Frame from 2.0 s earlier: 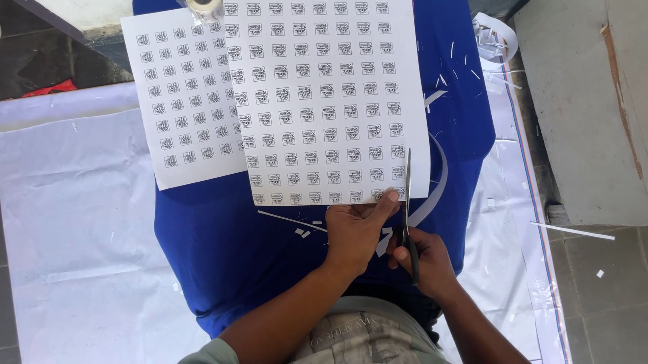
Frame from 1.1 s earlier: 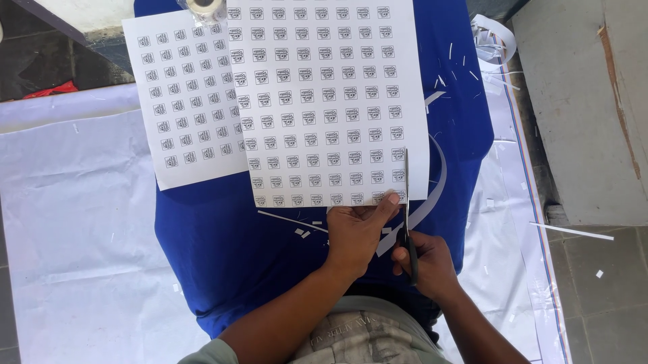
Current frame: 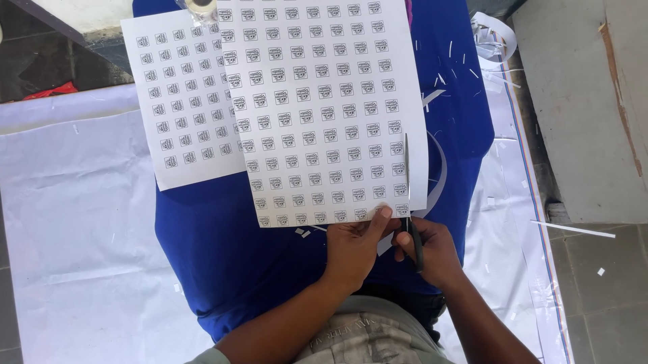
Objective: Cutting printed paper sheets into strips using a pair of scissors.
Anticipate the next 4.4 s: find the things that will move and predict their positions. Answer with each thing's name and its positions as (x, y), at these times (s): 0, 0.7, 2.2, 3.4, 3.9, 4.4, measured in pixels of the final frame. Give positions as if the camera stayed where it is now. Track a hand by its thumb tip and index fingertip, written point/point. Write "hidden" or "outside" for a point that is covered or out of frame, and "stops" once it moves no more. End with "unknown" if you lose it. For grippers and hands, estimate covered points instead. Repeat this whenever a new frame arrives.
printed label sheet: (321, 106) (321, 105) (323, 116) (327, 120) (328, 123) (334, 125)
black-handled scissors: (409, 206) (409, 204) (410, 191) (412, 180) (413, 170) (417, 156)
left hand: (390, 212)/(387, 204) (388, 213)/(389, 209) (390, 234)/(393, 227) (390, 245)/(390, 235) (393, 249)/(393, 237) (396, 257)/(396, 243)
right hand: (396, 230)/(394, 242) (395, 229)/(395, 241) (400, 220)/(396, 230) (402, 206)/(396, 216) (404, 195)/(397, 210) (410, 179)/(400, 194)

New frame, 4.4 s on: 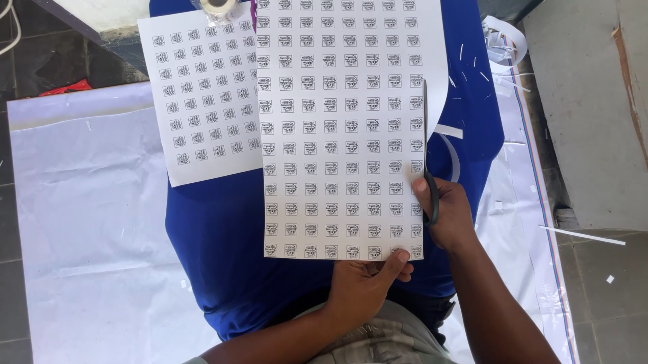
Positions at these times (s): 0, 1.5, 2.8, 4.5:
printed label sheet: (342, 125) (348, 131) (353, 140) (291, 110)
black-handled scissors: (425, 158) (430, 123) (440, 88) hidden
left hand: (403, 258)/(402, 245) (407, 273)/(404, 256) (401, 289)/(401, 272) (187, 181)/(174, 172)
right hand: (418, 181)/(407, 195) (423, 143)/(411, 163) (432, 106)/(423, 134) outside

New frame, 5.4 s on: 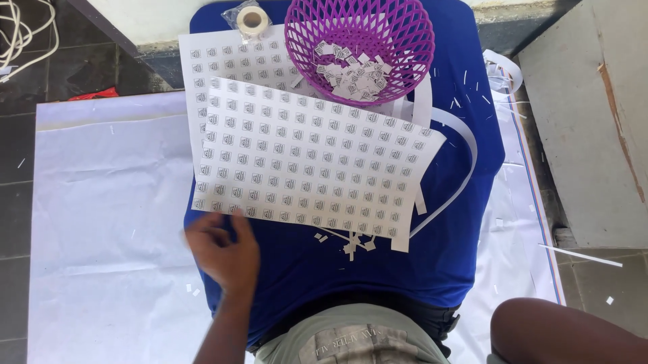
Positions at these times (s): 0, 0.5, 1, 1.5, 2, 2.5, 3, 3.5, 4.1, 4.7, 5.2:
printed label sheet: (312, 160) (314, 169) (312, 159) (298, 180) (266, 93) (247, 83) (298, 96) (303, 96) (305, 104) stops
black-handled scissors: hidden hidden (532, 222) (510, 200) (484, 197) (428, 203) (423, 210) (414, 218) stops
left hand: (237, 213)/(219, 217) (338, 238)/(339, 236) (326, 202)/(328, 199) (307, 231)/(308, 224) (301, 148)/(301, 139) (297, 126)/(305, 129) (327, 138)/(326, 140) (389, 147)/(379, 145) (403, 158)/(383, 147) stops

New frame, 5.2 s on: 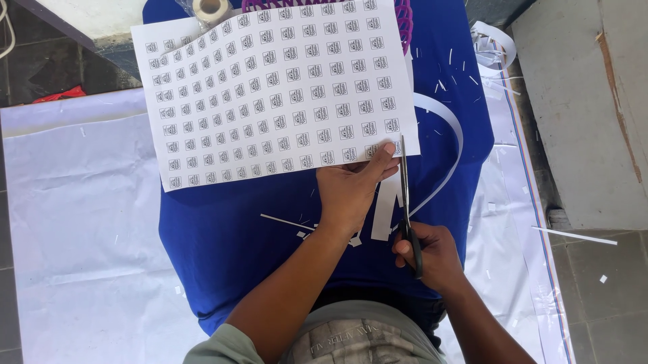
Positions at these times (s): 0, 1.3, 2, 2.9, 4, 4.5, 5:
printed label sheet: (287, 93) (289, 100) (295, 101) (295, 105) (293, 110) (295, 114) (293, 124)
black-handled scissors: (406, 210) (410, 205) (415, 203) stops
left hand: (393, 150)/(371, 137) (399, 156)/(373, 137) (397, 164)/(368, 145) (398, 162)/(381, 145) (401, 166)/(391, 155) (404, 172)/(400, 172) (404, 181)/(400, 184)
right hand: (393, 239)/(394, 252) (400, 236)/(401, 251) (403, 233)/(406, 250) (405, 233)/(406, 248) (404, 232)/(405, 249) (406, 229)/(407, 249) (408, 225)/(408, 247)

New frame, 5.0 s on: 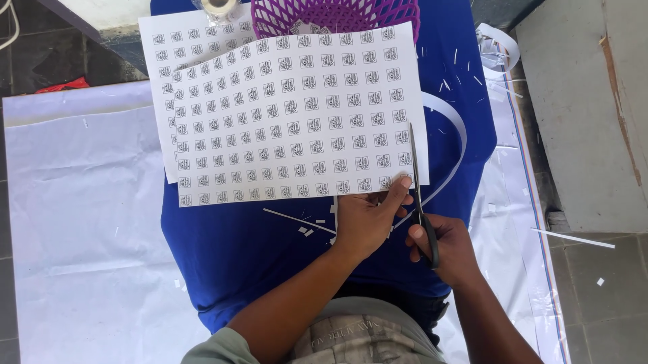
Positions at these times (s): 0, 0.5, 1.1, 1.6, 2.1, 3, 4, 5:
printed label sheet: (300, 119) (290, 125) (292, 133) (300, 140) (308, 147) (315, 164) (311, 160) (177, 104)
black-handled scissors: (418, 198) (412, 199) (413, 198) (417, 195) (423, 189) (434, 172) (449, 131) (378, 269)
left hand: (408, 178)/(405, 182) (401, 185)/(399, 189) (405, 195)/(403, 202) (409, 206)/(409, 214) (414, 218)/(415, 228) (420, 242)/(419, 237) (386, 240)/(383, 229) (163, 168)/(147, 143)
right hand: (411, 223)/(410, 246) (407, 223)/(408, 246) (407, 220)/(405, 245) (410, 215)/(407, 239) (413, 209)/(408, 234) (426, 196)/(420, 215) (413, 153)/(421, 169) (372, 277)/(384, 296)

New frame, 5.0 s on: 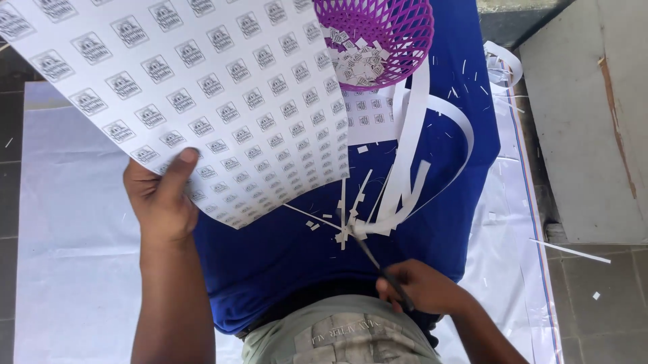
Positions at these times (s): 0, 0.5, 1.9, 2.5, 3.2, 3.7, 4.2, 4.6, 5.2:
printed label sheet: (208, 96) (173, 101) (135, 136) (150, 158) (307, 105) (327, 98) (322, 100) (325, 102) (321, 97)
black-handled scissors: (385, 273) (436, 191) (336, 260) (335, 254) (450, 190) (407, 171) (404, 195) stops
bunch of white paper offcut strips: (403, 182) (403, 182) (332, 225) (349, 236) (339, 256) stops
left hand: (188, 157)/(175, 131) (113, 158)/(87, 119) (18, 244)/(14, 202) (57, 235)/(34, 189) (267, 115)/(263, 100) (276, 101)/(278, 93) (273, 105)/(275, 98) (274, 107)/(276, 102) (270, 97)/(272, 94)
right hand: (378, 280)/(388, 300) (423, 228)/(439, 224) (344, 258)/(342, 237) (340, 263)/(343, 229) (408, 196)/(409, 178) (390, 185)/(407, 162) (390, 189)/(404, 181) stops

